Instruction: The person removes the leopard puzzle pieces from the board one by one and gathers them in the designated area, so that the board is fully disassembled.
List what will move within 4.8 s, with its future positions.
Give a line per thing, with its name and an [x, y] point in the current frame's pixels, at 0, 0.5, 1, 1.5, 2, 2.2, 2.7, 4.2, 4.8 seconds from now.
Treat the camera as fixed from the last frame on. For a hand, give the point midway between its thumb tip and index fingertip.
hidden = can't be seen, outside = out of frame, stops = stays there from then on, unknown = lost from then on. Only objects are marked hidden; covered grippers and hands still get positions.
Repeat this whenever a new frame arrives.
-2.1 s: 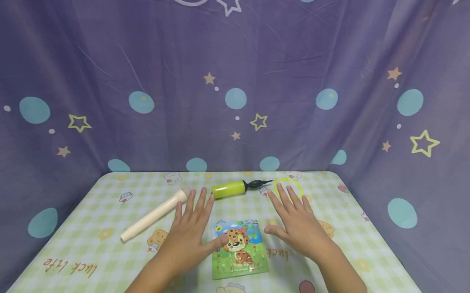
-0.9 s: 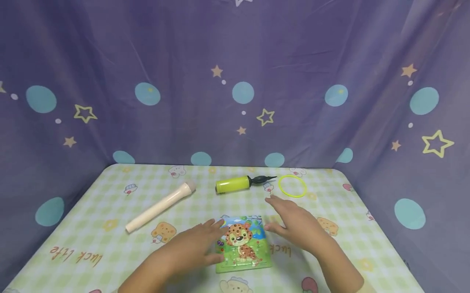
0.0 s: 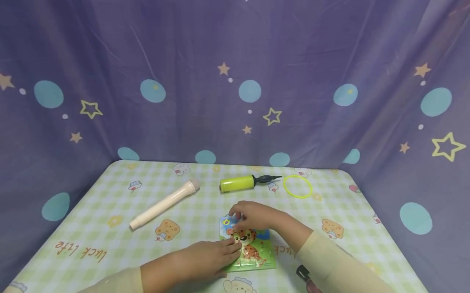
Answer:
puzzle piece with yellow flower and leopard ear: [229, 225] [229, 225] [230, 224] [230, 225] [241, 218] [252, 214] [276, 217] hidden hidden
right hand: [226, 223] [223, 227] [224, 226] [225, 224] [233, 216] [242, 210] [267, 212] [246, 215] [232, 231]

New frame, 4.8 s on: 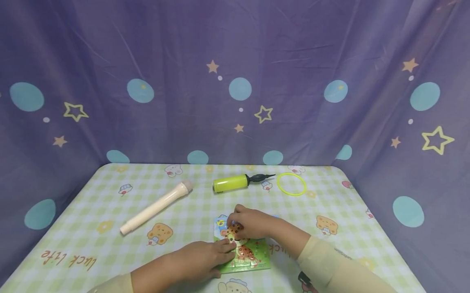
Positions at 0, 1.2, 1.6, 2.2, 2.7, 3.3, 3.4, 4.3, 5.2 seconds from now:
right hand: [226, 232] [226, 232] [227, 230] [231, 226] [233, 226] [234, 223] [234, 223] [240, 225] [248, 220]

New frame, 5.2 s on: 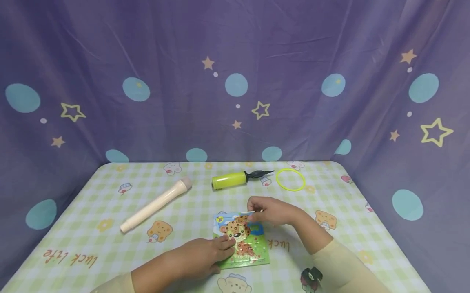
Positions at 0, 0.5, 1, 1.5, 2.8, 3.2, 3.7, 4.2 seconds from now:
puzzle piece with leopard forehead: [240, 221] [282, 206] [292, 214] stops
right hand: [246, 217] [276, 201] [286, 210] [285, 209] [245, 229] stops

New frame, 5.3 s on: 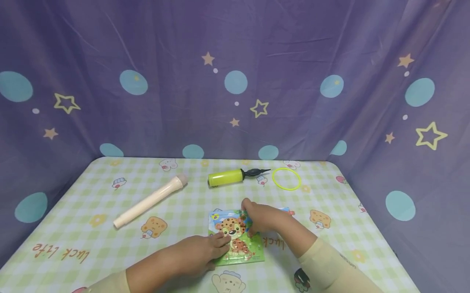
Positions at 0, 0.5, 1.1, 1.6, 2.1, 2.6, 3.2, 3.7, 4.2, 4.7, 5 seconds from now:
puzzle piece with blue sky and tree: [248, 221] [249, 220] [253, 214] [291, 205] [302, 215] stops
left hand: [218, 259] [218, 259] [218, 259] [222, 256] [223, 247] [212, 230] [211, 241] [211, 241] [211, 241] [212, 241] [219, 245]
right hand: [239, 224] [241, 227] [248, 215] [280, 200] [294, 209] [293, 207] [264, 211] [244, 233] [244, 238] stops

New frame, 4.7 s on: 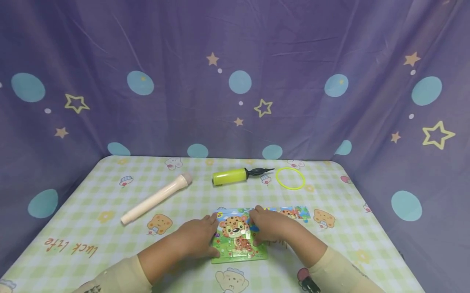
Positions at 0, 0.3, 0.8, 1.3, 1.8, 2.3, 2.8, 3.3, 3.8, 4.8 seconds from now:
puzzle piece with pond and grass: [252, 233] [252, 233] [254, 231] [253, 230] [272, 215] [301, 228] [308, 229] stops
left hand: [215, 238] [223, 243] [223, 244] [223, 244] [223, 243] [223, 243] [223, 243] [223, 243] [222, 243] [224, 252]
right hand: [247, 235] [247, 236] [247, 236] [250, 231] [269, 214] [296, 221] [303, 220] [303, 220] [264, 225] [235, 232]

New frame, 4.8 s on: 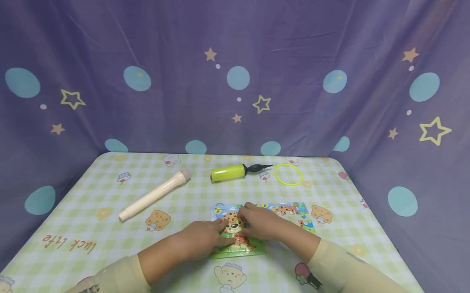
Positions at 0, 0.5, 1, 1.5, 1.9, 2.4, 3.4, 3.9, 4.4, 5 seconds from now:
puzzle piece with leopard face: [236, 228] [236, 227] [236, 225] [260, 213] [285, 223] [288, 226] [288, 225] [288, 226] [288, 226] hidden
left hand: [222, 248] [222, 249] [222, 249] [222, 248] [222, 248] [222, 248] [222, 248] [222, 248] [222, 244] [215, 225]
right hand: [233, 228] [233, 228] [233, 223] [259, 209] [281, 217] [285, 221] [286, 221] [294, 226] [268, 216] [224, 223]

